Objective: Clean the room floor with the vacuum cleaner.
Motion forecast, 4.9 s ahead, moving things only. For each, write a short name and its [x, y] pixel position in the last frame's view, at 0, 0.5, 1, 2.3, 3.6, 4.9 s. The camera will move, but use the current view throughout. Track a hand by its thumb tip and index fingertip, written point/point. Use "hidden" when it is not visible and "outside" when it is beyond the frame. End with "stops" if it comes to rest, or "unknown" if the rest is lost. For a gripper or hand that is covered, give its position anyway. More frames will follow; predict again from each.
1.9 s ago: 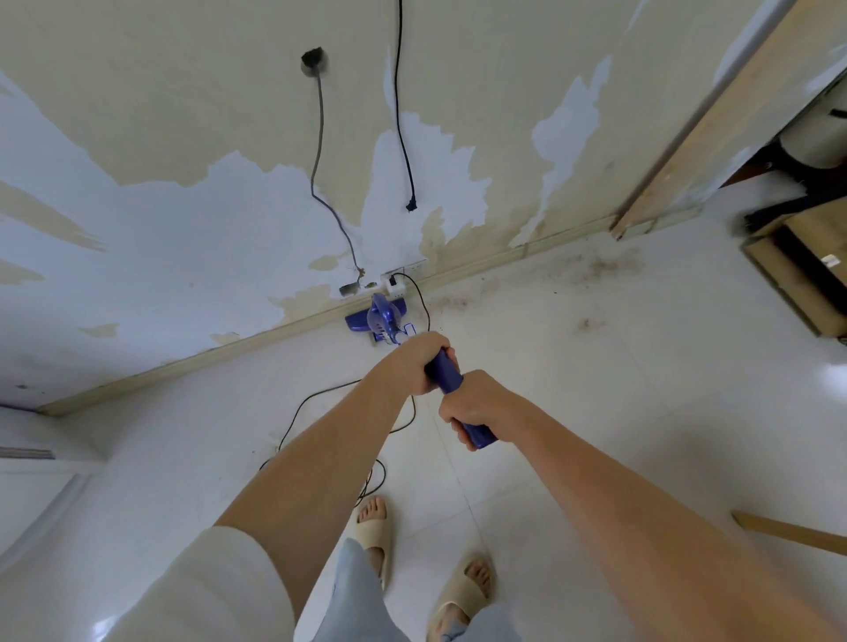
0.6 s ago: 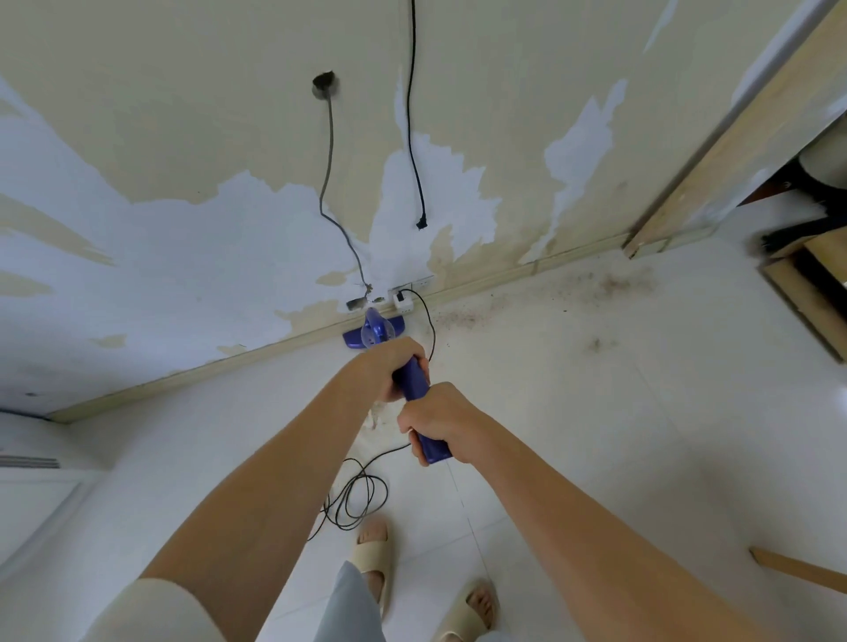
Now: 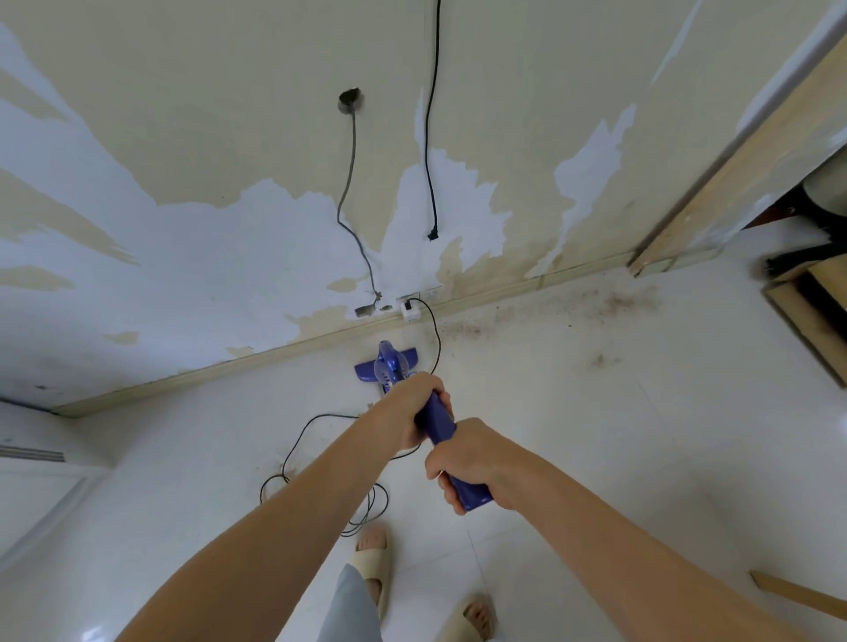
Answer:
blue corded stick vacuum cleaner: [389, 368] [376, 345] [322, 399] [241, 388] [435, 321] [501, 324]
left hand: [447, 397]/[442, 392] [433, 390]/[430, 389] [384, 420]/[379, 419] [291, 416]/[280, 413] [502, 353]/[493, 353] [540, 366]/[536, 358]
right hand: [431, 471]/[433, 460] [414, 463]/[419, 452] [374, 514]/[373, 507] [257, 498]/[257, 487] [498, 422]/[498, 411] [551, 435]/[548, 426]

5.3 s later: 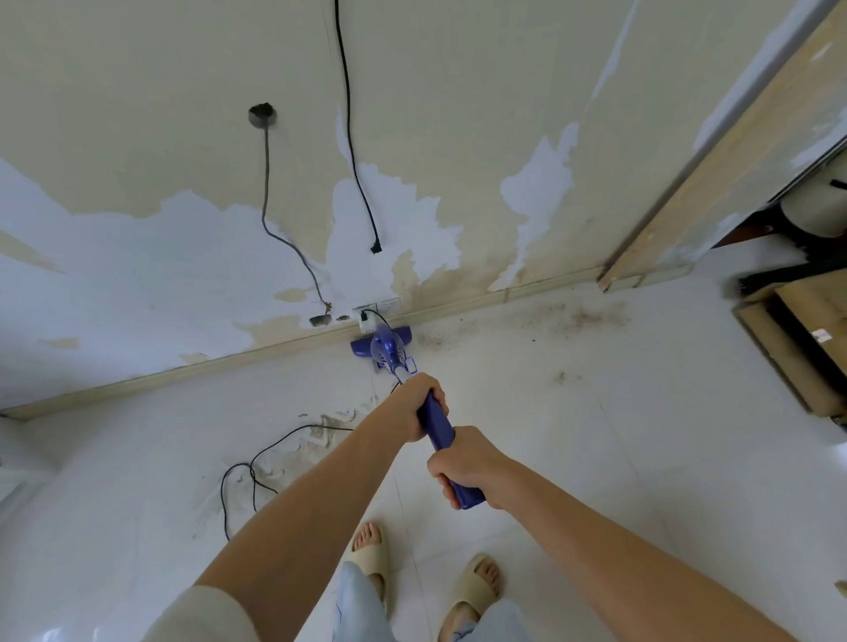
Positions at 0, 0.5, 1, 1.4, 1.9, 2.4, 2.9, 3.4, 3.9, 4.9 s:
blue corded stick vacuum cleaner: [386, 349] [381, 360] [365, 338] [352, 369] [334, 348] [320, 338] [322, 367] [512, 388] [526, 375] [482, 310]
left hand: [442, 400]/[436, 391] [425, 393]/[423, 385] [399, 384]/[392, 375] [384, 402]/[376, 395] [378, 395]/[371, 388] [366, 346]/[367, 350] [396, 344]/[380, 351] [558, 361]/[541, 366] [568, 370]/[565, 375] [544, 339]/[532, 335]
right hand: [439, 474]/[437, 462] [424, 466]/[418, 457] [379, 454]/[379, 440] [361, 486]/[358, 471] [353, 475]/[351, 462] [334, 437]/[344, 428] [393, 451]/[394, 446] [616, 509]/[623, 502] [595, 470]/[593, 463] [540, 398]/[543, 391]

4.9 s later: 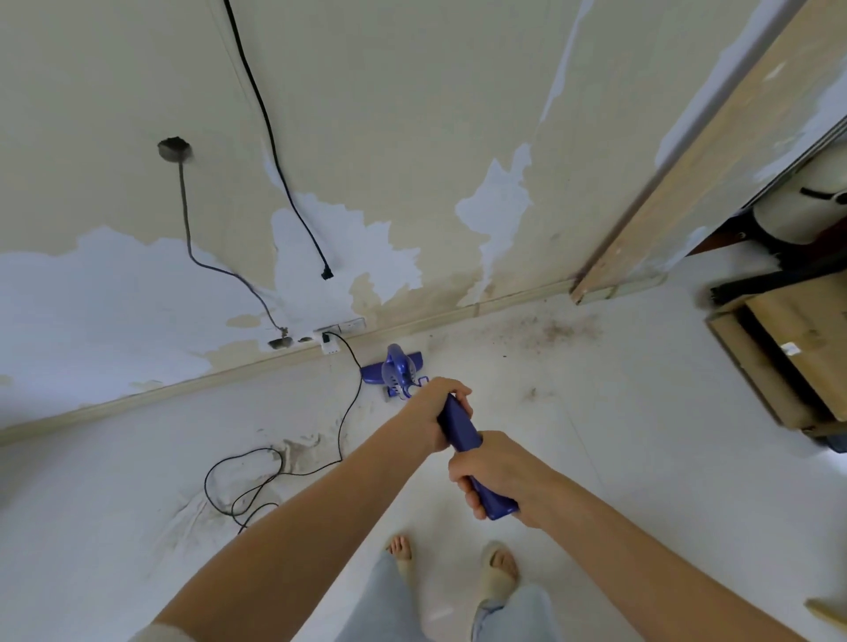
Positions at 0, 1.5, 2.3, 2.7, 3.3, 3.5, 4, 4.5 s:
blue corded stick vacuum cleaner: [397, 372] [416, 361] [346, 381] [319, 388] [364, 417] [371, 403] [367, 364] [408, 375]
left hand: [471, 397]/[454, 396] [469, 398]/[461, 399] [382, 415]/[373, 409] [334, 421]/[326, 421] [440, 444]/[424, 436] [433, 435]/[419, 425] [428, 381]/[421, 374] [472, 406]/[462, 399]
right hand: [452, 477]/[454, 469] [469, 485]/[466, 465] [355, 507]/[353, 490] [286, 515]/[287, 498] [423, 537]/[424, 512] [409, 521]/[407, 503] [418, 448]/[413, 438] [466, 475]/[460, 458]

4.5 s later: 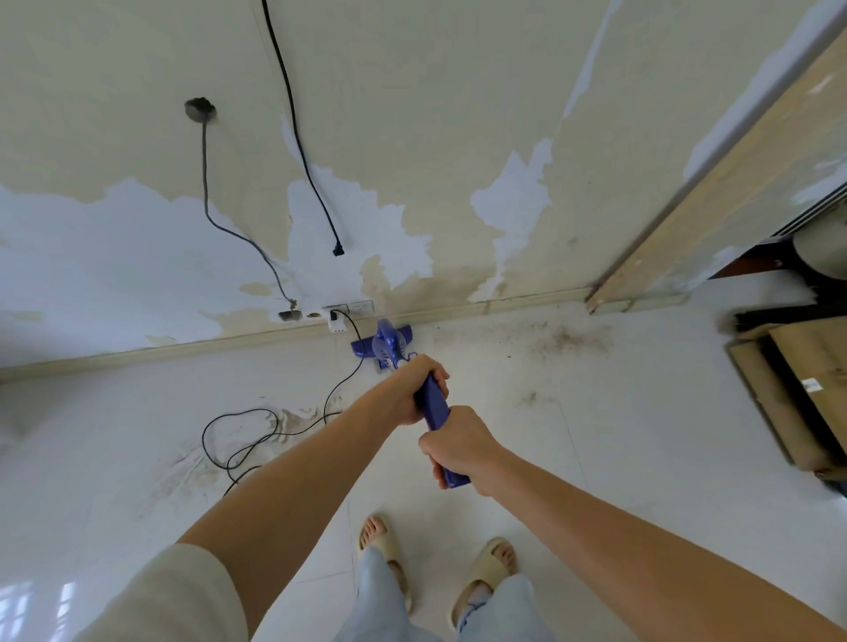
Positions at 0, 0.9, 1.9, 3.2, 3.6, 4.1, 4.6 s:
blue corded stick vacuum cleaner: [388, 345] [404, 325] [440, 361] [489, 374] [532, 378] [527, 331] [508, 298]
left hand: [448, 384]/[438, 376] [449, 353]/[439, 346] [492, 400]/[483, 391] [553, 419]/[553, 413] [581, 418]/[580, 411] [554, 369]/[548, 360] [551, 334]/[552, 323]
right hand: [429, 447]/[427, 432] [424, 412]/[421, 397] [469, 464]/[465, 447] [553, 485]/[546, 464] [576, 484]/[569, 466] [553, 427]/[544, 412] [554, 375]/[549, 368]

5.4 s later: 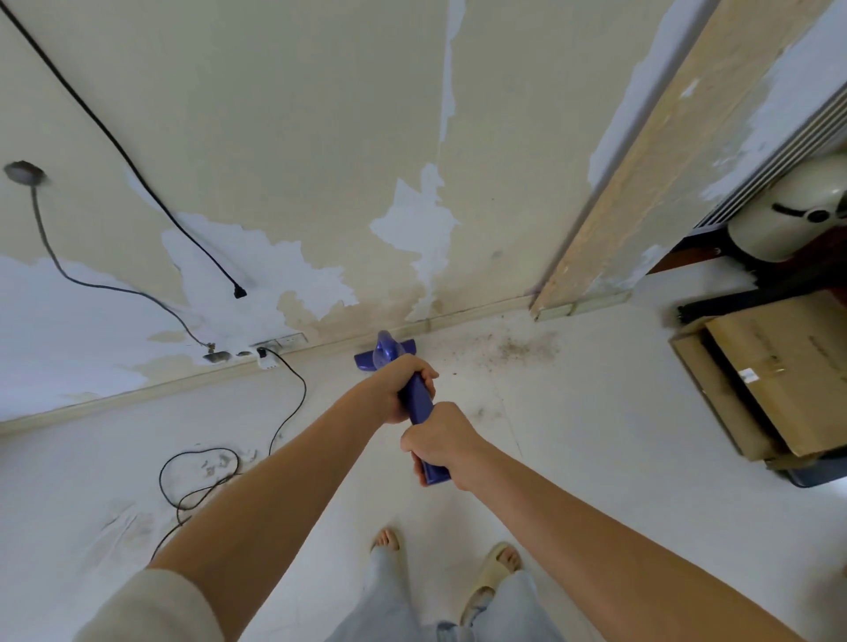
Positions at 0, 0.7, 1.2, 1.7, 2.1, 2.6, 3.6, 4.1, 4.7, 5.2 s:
blue corded stick vacuum cleaner: [386, 352] [402, 364] [400, 371] [401, 360] [435, 383] [519, 396] [497, 307] [493, 326] [484, 323] [498, 340]
left hand: [435, 384]/[430, 376] [458, 402]/[452, 393] [455, 393]/[451, 383] [458, 396]/[454, 389] [500, 419]/[494, 412] [574, 427]/[568, 420] [532, 331]/[528, 324] [541, 350]/[539, 340] [541, 361]/[539, 351] [557, 366]/[559, 356]
right hand: [409, 444]/[412, 428] [447, 465]/[443, 451] [438, 457]/[436, 444] [449, 462]/[443, 445] [499, 488]/[494, 470] [574, 495]/[564, 475] [537, 379]/[529, 370] [549, 401]/[541, 393] [547, 414]/[542, 406] [566, 418]/[560, 412]

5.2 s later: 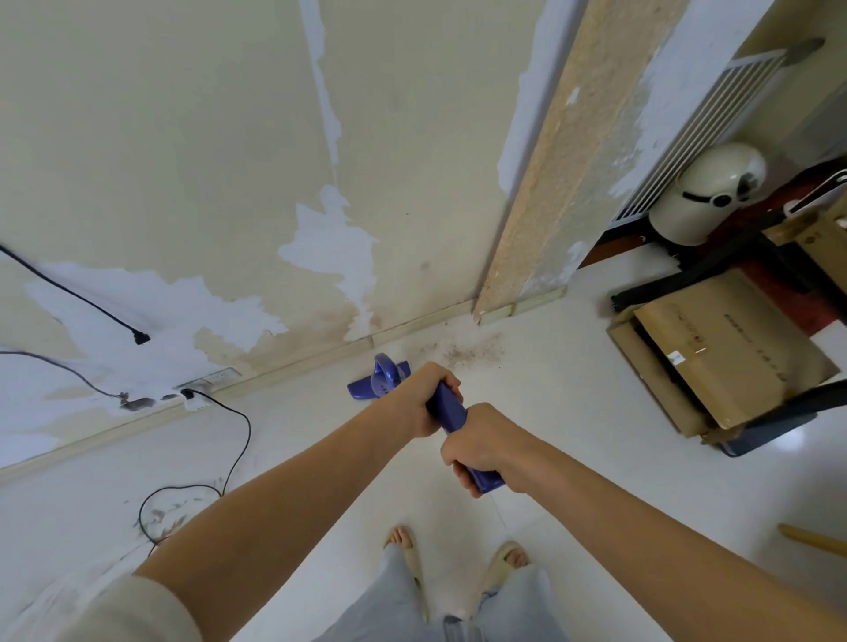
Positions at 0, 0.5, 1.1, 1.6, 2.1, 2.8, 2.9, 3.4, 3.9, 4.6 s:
blue corded stick vacuum cleaner: [385, 377] [408, 358] [505, 370] [534, 353] [497, 304] [543, 329] [550, 331] [538, 310] [568, 334] [549, 309]
left hand: [454, 394]/[451, 385] [454, 381]/[445, 381] [560, 391]/[554, 389] [564, 384]/[553, 380] [544, 317]/[539, 315] [586, 344]/[584, 339] [592, 348]/[590, 343] [580, 335]/[576, 331] [605, 365]/[607, 356] [583, 338]/[584, 330]
right hand: [455, 455]/[449, 449] [447, 453]/[443, 442] [578, 453]/[563, 441] [567, 443]/[561, 426] [563, 364]/[554, 361] [611, 396]/[603, 388] [614, 402]/[603, 392] [596, 383]/[580, 373] [642, 413]/[629, 402] [612, 381]/[596, 371]

